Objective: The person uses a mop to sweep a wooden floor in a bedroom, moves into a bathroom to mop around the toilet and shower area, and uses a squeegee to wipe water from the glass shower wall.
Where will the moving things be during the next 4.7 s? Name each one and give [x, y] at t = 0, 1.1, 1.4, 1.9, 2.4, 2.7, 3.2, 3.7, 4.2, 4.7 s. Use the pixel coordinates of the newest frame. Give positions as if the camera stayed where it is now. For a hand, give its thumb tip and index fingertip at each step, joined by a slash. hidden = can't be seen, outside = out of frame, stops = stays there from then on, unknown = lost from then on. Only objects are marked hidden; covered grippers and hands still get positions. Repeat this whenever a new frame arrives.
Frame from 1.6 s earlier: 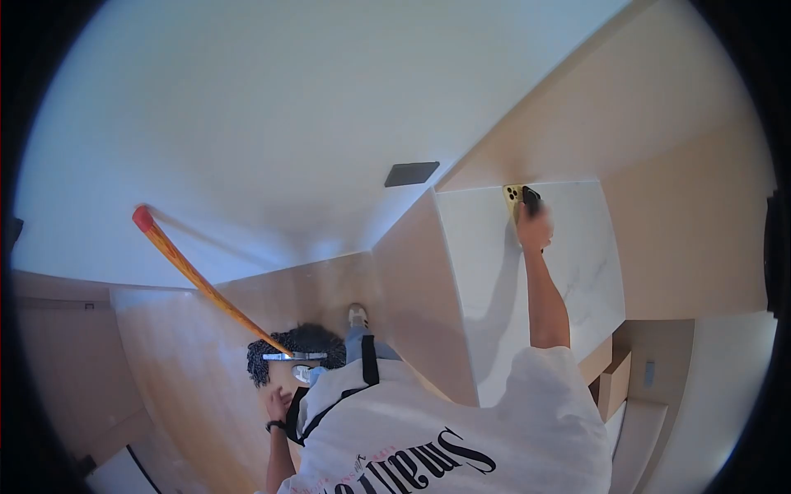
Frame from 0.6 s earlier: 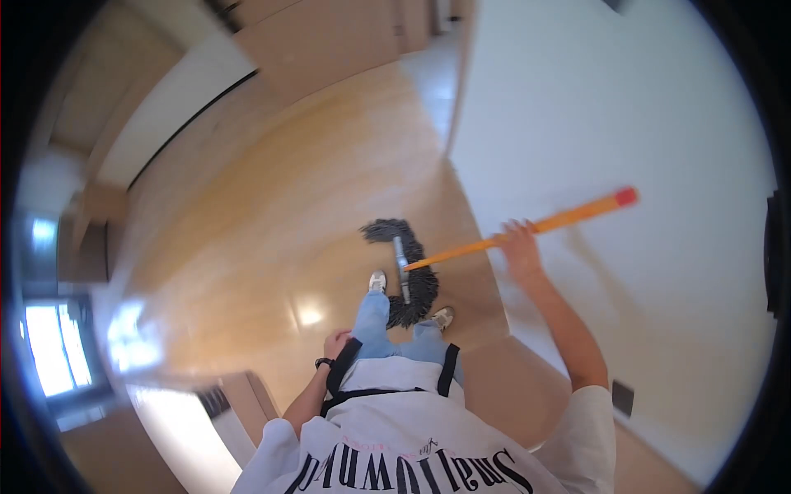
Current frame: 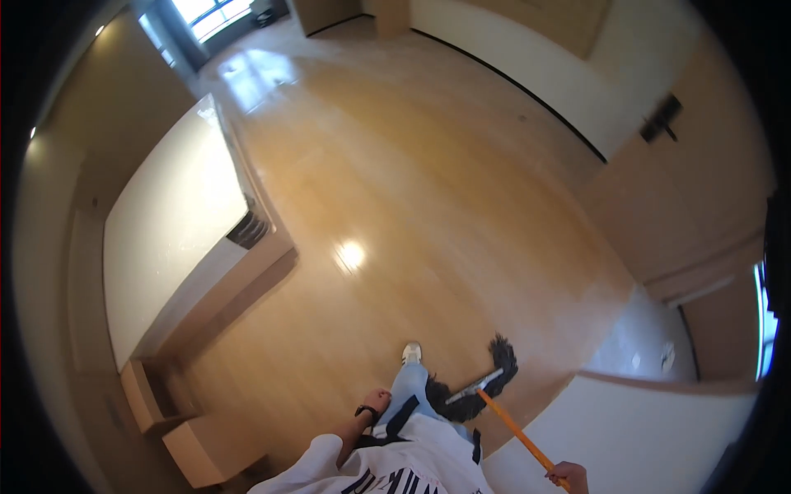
string mop with orange wooden handle: [507, 421] [470, 283] [474, 294] [445, 252] [349, 172] [331, 155] [301, 122] [277, 97] [266, 90] [256, 90]
left hand: [388, 396]/[389, 396] [406, 375]/[407, 375] [412, 375]/[412, 375] [398, 349]/[398, 348] [391, 183]/[397, 188] [374, 170]/[370, 167] [316, 122]/[314, 120] [283, 87]/[286, 85] [271, 80]/[277, 80] [261, 81]/[265, 83]
right hand: [556, 471]/[554, 472] [537, 326]/[535, 330] [552, 354]/[552, 361] [526, 318]/[529, 329] [370, 184]/[372, 189] [358, 178]/[360, 180] [309, 137]/[313, 142] [283, 105]/[285, 108] [272, 89]/[274, 92] [261, 89]/[262, 90]

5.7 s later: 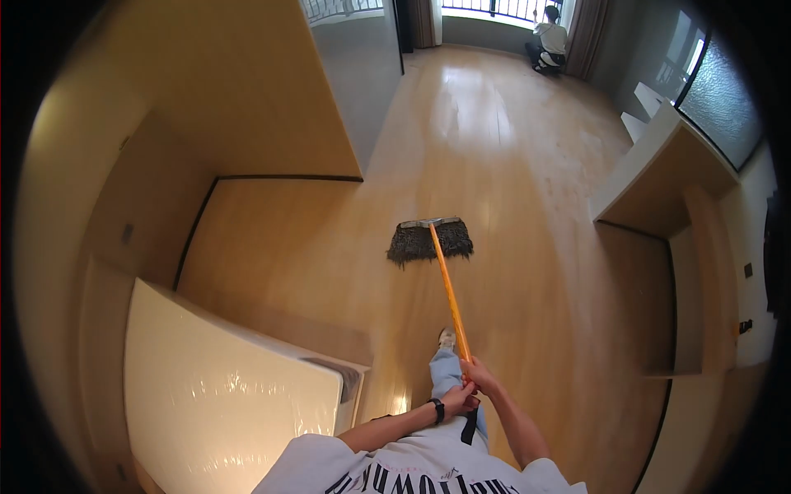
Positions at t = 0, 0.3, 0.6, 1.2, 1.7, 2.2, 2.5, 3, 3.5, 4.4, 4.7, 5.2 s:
string mop with orange wooden handle: [446, 279] [426, 219] [398, 165] [398, 104] [414, 78] [418, 44] [428, 29] [440, 21] [445, 12] [440, 3] outside outside
left hand: [472, 381]/[477, 392] [440, 293]/[448, 305] [387, 212]/[399, 222] [368, 129]/[377, 140] [392, 105]/[399, 110] [393, 54]/[398, 59] [415, 34]/[420, 39] [431, 23]/[434, 27] [446, 9]/[447, 13] outside outside outside
right hand: [461, 360]/[462, 362] [435, 278]/[435, 284] [393, 205]/[392, 210] [375, 133]/[377, 138] [395, 104]/[394, 107] [398, 57]/[397, 61] [418, 39]/[417, 42] [433, 27]/[432, 30] [444, 20]/[442, 21] [440, 18]/[442, 19] [420, 15]/[422, 15] [391, 13]/[392, 15]

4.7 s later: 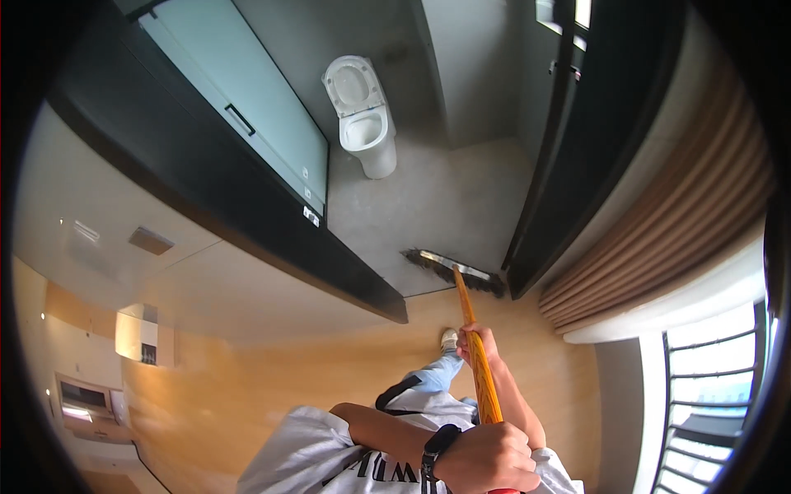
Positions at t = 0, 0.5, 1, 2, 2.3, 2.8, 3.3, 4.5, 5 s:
string mop with orange wooden handle: [470, 317] [406, 176] [327, 138] [211, 180] [196, 168] [208, 168] [190, 147] [190, 139] hidden
left hand: outside/[514, 487] [491, 193]/[479, 191] [365, 62]/[360, 74] [209, 130]/[209, 132] [186, 135]/[187, 135] [188, 165]/[186, 165] [183, 156]/[185, 155] [186, 146]/[186, 147] [187, 138]/[186, 139]
right hand: [466, 326]/[465, 335] [428, 219]/[424, 226] [360, 173]/[365, 174] [237, 194]/[240, 193] [222, 179]/[224, 179] [224, 188]/[226, 192] [258, 122]/[258, 120] [248, 108]/[252, 100] [246, 108]/[251, 99]

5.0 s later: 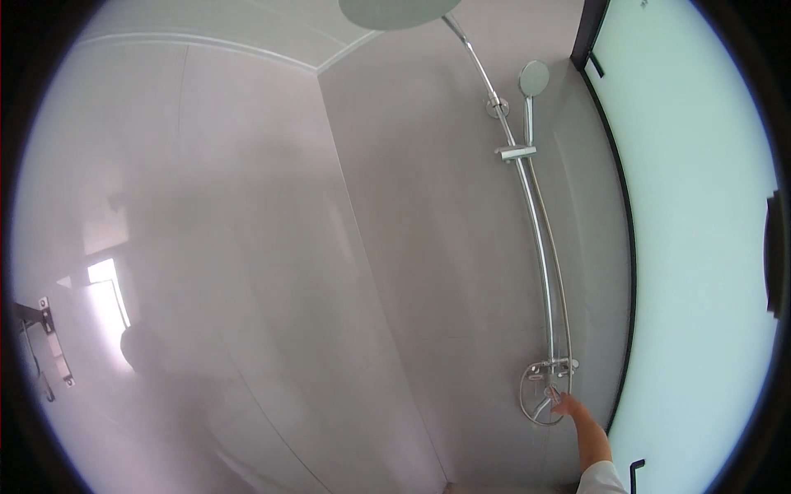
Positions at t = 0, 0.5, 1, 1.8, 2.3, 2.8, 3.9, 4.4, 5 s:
right hand: [553, 411]/[563, 392] [555, 413]/[562, 394] [551, 418]/[561, 398] outside outside outside outside outside outside

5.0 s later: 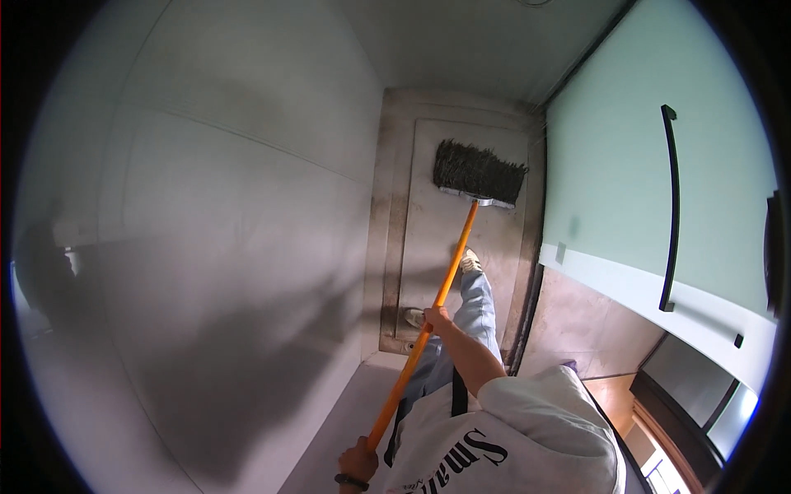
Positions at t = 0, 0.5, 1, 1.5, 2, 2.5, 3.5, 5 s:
string mop with orange wooden handle: [450, 277] [470, 244] [463, 264] [464, 284] [473, 238] [450, 274] [467, 232] [469, 238]
left hand: [373, 450]/[367, 445] [382, 434]/[377, 432] [393, 444]/[383, 442] [397, 451]/[389, 449] [403, 433]/[403, 427] [404, 443]/[410, 438] [410, 431]/[405, 427] [411, 426]/[409, 416]
right hand: [425, 311]/[426, 312] [442, 287]/[446, 288] [441, 295]/[443, 297] [442, 307]/[442, 310] [450, 278]/[461, 273] [437, 302]/[451, 290] [448, 289]/[455, 287] [456, 285]/[467, 279]

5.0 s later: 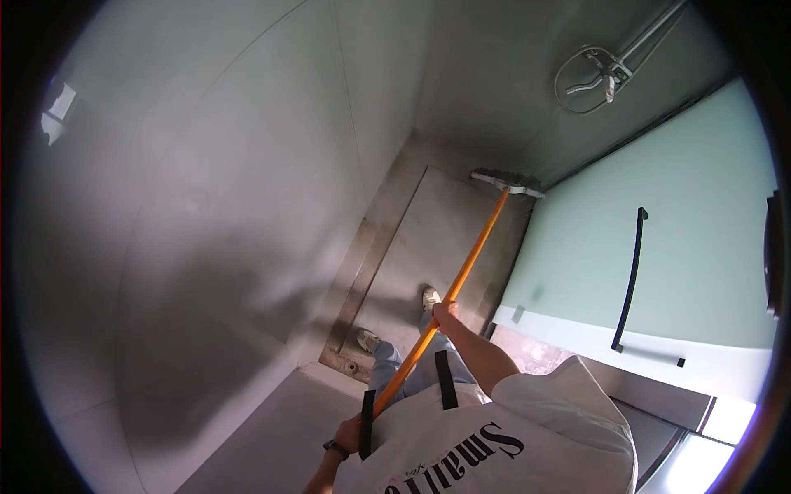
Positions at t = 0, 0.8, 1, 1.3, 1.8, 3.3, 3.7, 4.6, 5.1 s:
string mop with orange wooden handle: [467, 267] [434, 310] [436, 306] [455, 284] [450, 286] [471, 269] [444, 304] [479, 268] [479, 267]
left hand: [370, 429]/[369, 418] [376, 462]/[366, 457] [370, 461]/[361, 455] [374, 460]/[372, 448] [374, 448]/[376, 445] [372, 449]/[368, 444] [382, 463]/[370, 459] [375, 438]/[372, 431] [364, 444]/[360, 435]
right hand: [437, 308]/[447, 305] [411, 352]/[416, 351] [412, 337]/[413, 340] [421, 324]/[425, 325] [422, 323]/[437, 317] [430, 328]/[434, 327] [413, 354]/[415, 355] [440, 323]/[442, 321] [429, 329]/[432, 328]

